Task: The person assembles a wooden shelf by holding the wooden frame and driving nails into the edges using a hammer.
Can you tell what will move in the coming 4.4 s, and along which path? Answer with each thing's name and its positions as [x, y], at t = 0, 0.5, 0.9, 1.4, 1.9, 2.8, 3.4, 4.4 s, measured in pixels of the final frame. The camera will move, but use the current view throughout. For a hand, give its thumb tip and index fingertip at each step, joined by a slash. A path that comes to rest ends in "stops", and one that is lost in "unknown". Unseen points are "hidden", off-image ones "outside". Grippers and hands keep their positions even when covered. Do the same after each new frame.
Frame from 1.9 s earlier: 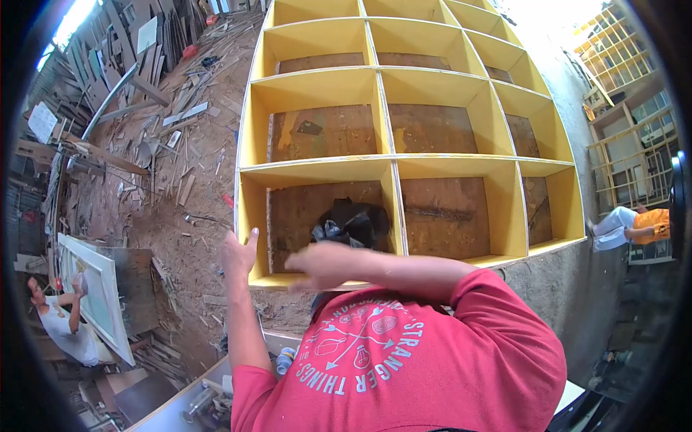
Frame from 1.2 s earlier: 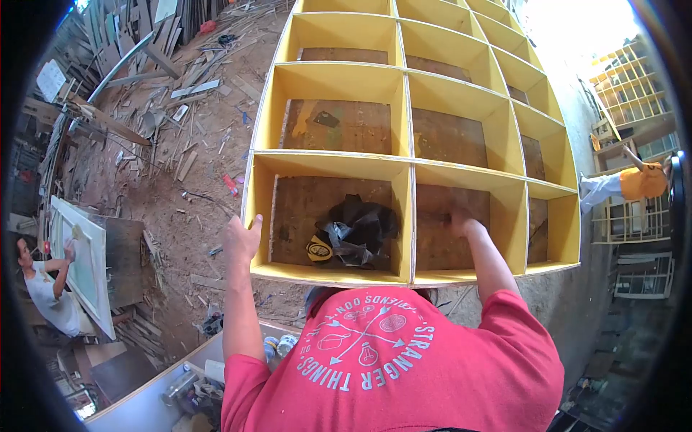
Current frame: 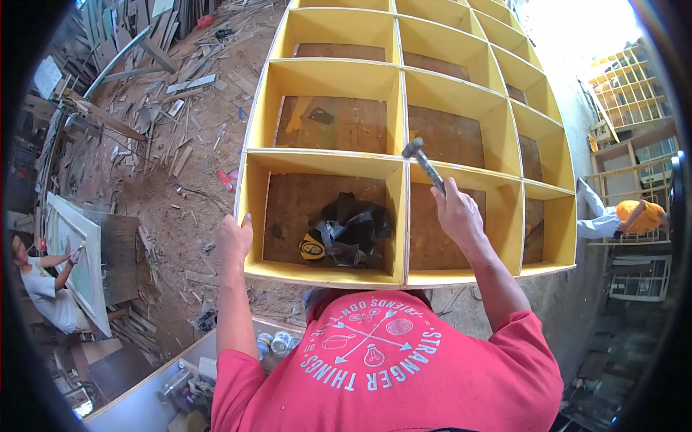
hammer: [426, 165] [427, 171] [430, 100] [412, 62] [415, 65] [431, 122] [450, 214] [443, 243]
left hand: [249, 215]/[235, 225] [248, 216]/[235, 225] [248, 215]/[237, 225] [247, 218]/[234, 228] [247, 216]/[235, 226] [239, 217]/[238, 219] [241, 274]/[239, 261] [242, 267]/[238, 254]
right hand: [436, 190]/[448, 192] [433, 200]/[435, 194] [435, 133]/[440, 113] [422, 86]/[423, 61] [424, 94]/[426, 69] [438, 153]/[444, 138] [457, 228]/[460, 219] [428, 296]/[423, 273]

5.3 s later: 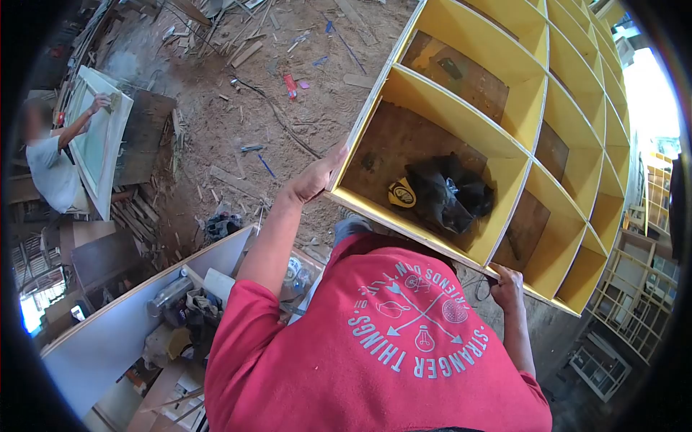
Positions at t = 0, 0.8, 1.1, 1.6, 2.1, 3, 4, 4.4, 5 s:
left hand: [345, 149]/[357, 147] [343, 138]/[359, 132] [342, 139]/[362, 141] [340, 142]/[354, 140] [343, 142]/[356, 137] [339, 141]/[359, 146] [337, 144]/[354, 150] [338, 146]/[352, 148] [336, 145]/[347, 145]

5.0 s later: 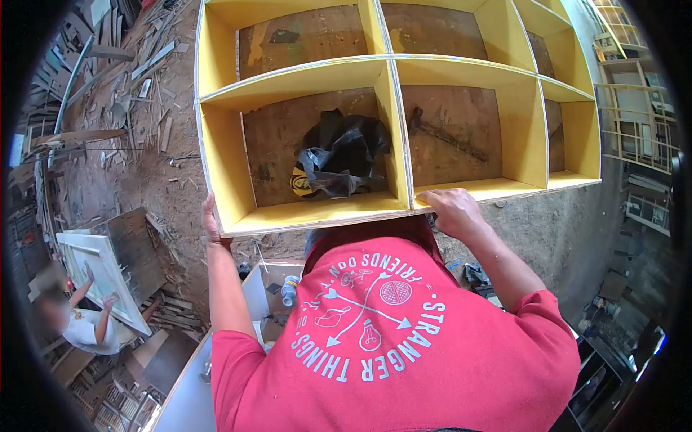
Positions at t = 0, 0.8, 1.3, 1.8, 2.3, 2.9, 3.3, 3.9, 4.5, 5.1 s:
hammer: [443, 135] [443, 135] [443, 135] [443, 135] [443, 135] [443, 135] [443, 135] [433, 128] [449, 230] [409, 261]
small metal nails: hidden hidden hidden hidden hidden [305, 191] [340, 183] hidden hidden hidden
left hand: [208, 193]/[226, 180] [207, 194]/[224, 181] [210, 194]/[226, 182] [209, 193]/[227, 180] [184, 216]/[187, 197] [290, 217]/[276, 196] [338, 198]/[335, 189] [266, 177]/[272, 171] [247, 189]/[248, 187] [246, 188]/[248, 184]
right hand: [438, 212]/[425, 200] [429, 212]/[425, 195] [344, 165]/[342, 165] [320, 137]/[319, 135] [330, 136]/[329, 136] [309, 192]/[314, 184] [370, 173]/[368, 162] [452, 145]/[452, 130] [425, 256]/[424, 260] [377, 259]/[374, 271]

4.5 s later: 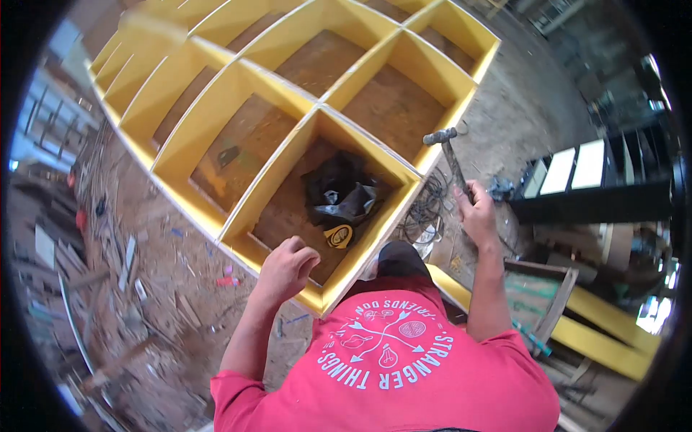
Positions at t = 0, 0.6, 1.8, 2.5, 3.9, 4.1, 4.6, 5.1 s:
hammer: [452, 162] [452, 207] [452, 161] [391, 250] [322, 343] [330, 343] [329, 340] [325, 338]
left hand: [314, 262]/[314, 259] [312, 262]/[312, 259] [215, 206]/[216, 207] [221, 209]/[222, 209] [363, 308]/[364, 299] stops
right hand: [456, 189]/[457, 193] [433, 222]/[439, 234] [428, 170]/[440, 184] [360, 266]/[372, 269] [317, 352]/[301, 346] [324, 353]/[308, 347] [322, 353]/[304, 348] [316, 352]/[302, 349]

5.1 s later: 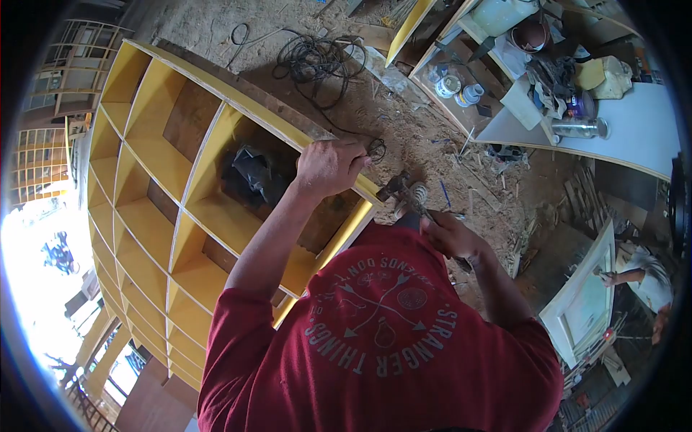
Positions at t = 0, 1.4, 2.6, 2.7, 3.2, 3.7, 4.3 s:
hammer: [412, 202] [430, 180] [435, 178] [434, 179] [433, 179] [393, 166] [381, 176]
left hand: [366, 161]/[359, 157] [391, 196]/[380, 189] [378, 210]/[375, 193] [377, 211]/[374, 193] [377, 212]/[374, 192] [376, 213]/[372, 193] [376, 211]/[368, 187]
right hand: [423, 220]/[425, 232] [447, 210]/[447, 191] [448, 207]/[449, 193] [445, 209]/[447, 195] [447, 206]/[449, 189] [390, 210]/[398, 185] [381, 211]/[390, 203]

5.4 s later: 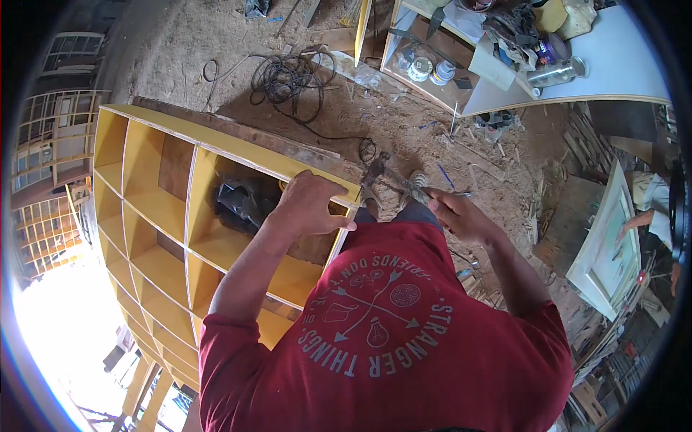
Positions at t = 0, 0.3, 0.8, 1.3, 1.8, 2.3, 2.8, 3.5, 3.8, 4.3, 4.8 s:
hammer: [397, 180] [398, 173] [397, 165] [398, 169] [459, 120] [393, 187] [433, 143] [421, 154] [393, 187] [388, 196] [430, 162]
left hand: [351, 229]/[340, 193] [351, 228]/[341, 192] [351, 229]/[344, 191] [350, 227]/[345, 187] [351, 229]/[344, 189] [349, 229]/[344, 188] [350, 231]/[343, 187] [350, 231]/[343, 184] [350, 227]/[343, 181] [351, 227]/[342, 183] [275, 220]/[270, 219]
right hand: [434, 201]/[428, 185] [436, 190]/[430, 180] [432, 195]/[426, 176] [434, 192]/[431, 172] [454, 170]/[452, 157] [428, 214]/[426, 202] [450, 186]/[451, 171] [448, 185]/[444, 169] [431, 204]/[428, 185] [420, 211]/[416, 190] [440, 194]/[439, 177]

